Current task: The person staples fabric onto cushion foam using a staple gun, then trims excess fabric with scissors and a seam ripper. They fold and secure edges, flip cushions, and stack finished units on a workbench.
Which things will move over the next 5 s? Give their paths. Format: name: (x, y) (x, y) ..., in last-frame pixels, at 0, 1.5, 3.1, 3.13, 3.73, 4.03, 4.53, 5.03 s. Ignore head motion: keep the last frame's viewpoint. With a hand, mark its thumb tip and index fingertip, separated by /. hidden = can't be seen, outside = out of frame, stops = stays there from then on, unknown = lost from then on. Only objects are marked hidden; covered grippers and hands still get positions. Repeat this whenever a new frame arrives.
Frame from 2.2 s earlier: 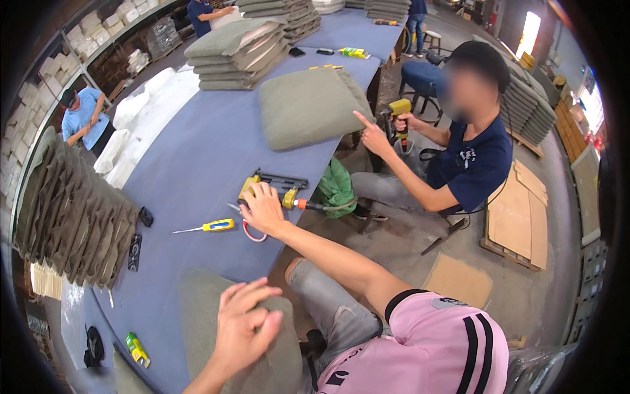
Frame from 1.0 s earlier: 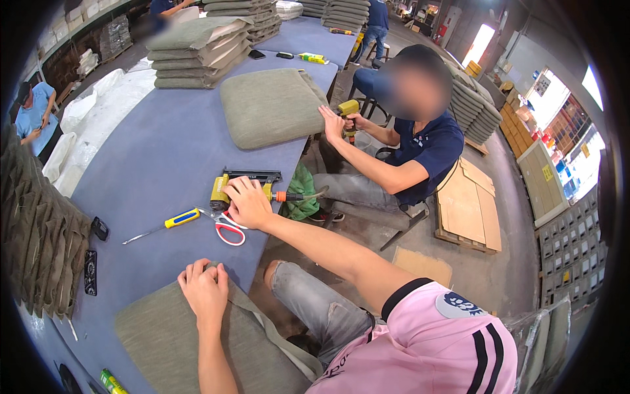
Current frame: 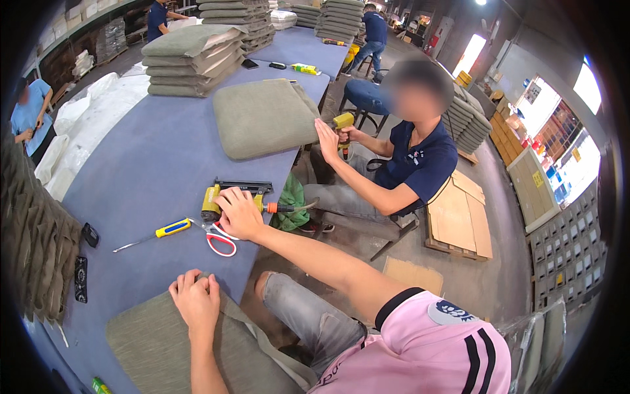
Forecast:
yellow and black pneumatic staple gun: (237, 200) (240, 200) (274, 299) (274, 298) (240, 212) (233, 210) stops
olive green fabric seat cushion: (202, 350) (202, 353) (211, 369) (211, 371) (216, 371) (216, 371) (215, 382) (207, 356)
left hand: (212, 279)/(208, 286) (247, 295)/(240, 303) (246, 305)/(236, 309) (247, 306)/(236, 309) (200, 339)/(193, 330) outside outside (211, 380)/(182, 382)
right hand: (226, 214)/(218, 201) (227, 217)/(222, 198) (292, 307)/(272, 287) (293, 306)/(273, 285) (241, 225)/(239, 206) (210, 269)/(213, 260) (187, 233)/(228, 260) (181, 277)/(144, 235)

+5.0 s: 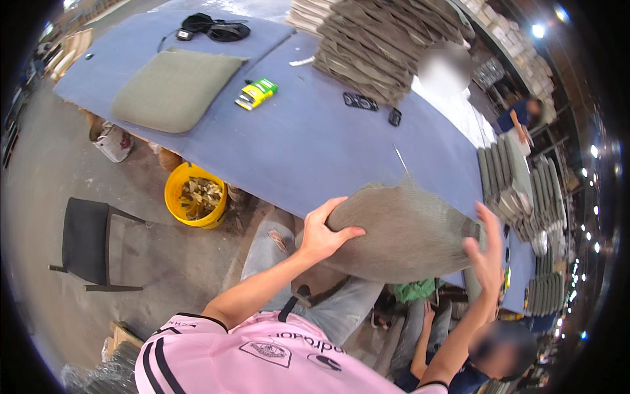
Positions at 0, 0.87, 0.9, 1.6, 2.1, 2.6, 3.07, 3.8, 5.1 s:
olive green fabric seat cushion: (399, 234) (396, 190) (392, 188) (381, 194) (383, 197) (388, 200) (370, 207) (379, 246) (423, 189)
left hand: (362, 230)/(348, 201) (355, 199)/(340, 159) (352, 199)/(335, 157) (375, 199)/(365, 178) (369, 214)/(368, 186) (370, 214)/(364, 206) (355, 232)/(371, 187) (342, 243)/(339, 227) (467, 217)/(459, 208)
right hand: (468, 230)/(480, 208) (445, 198)/(457, 144) (428, 205)/(446, 139) (412, 208)/(396, 183) (397, 205)/(413, 194) (390, 227)/(412, 211) (385, 204)/(408, 197) (352, 234)/(356, 234) (448, 207)/(432, 208)

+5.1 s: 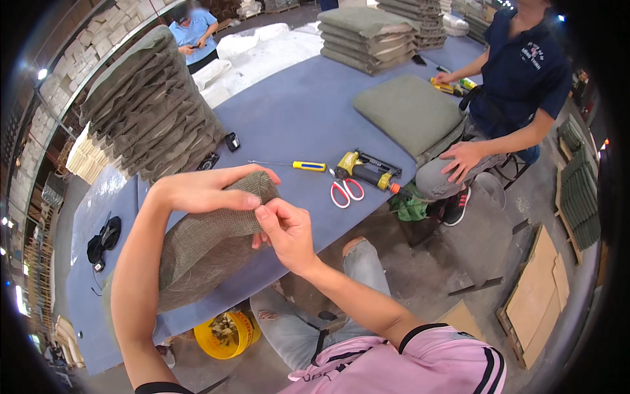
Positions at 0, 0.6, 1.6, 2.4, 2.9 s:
olive green fabric seat cushion: (209, 246) (229, 246) (239, 259) (231, 252) (233, 253)
yellow and blue screwdriver: (295, 165) (295, 163) (355, 142) (360, 79) (279, 106)
left hand: (262, 204)/(278, 182) (286, 215)/(284, 193) (286, 228)/(282, 205) (281, 220)/(280, 196) (278, 219)/(270, 200)
right hand: (258, 207)/(256, 222) (297, 159)/(305, 158) (363, 114)/(351, 111) (319, 88)/(305, 70) (237, 116)/(233, 93)

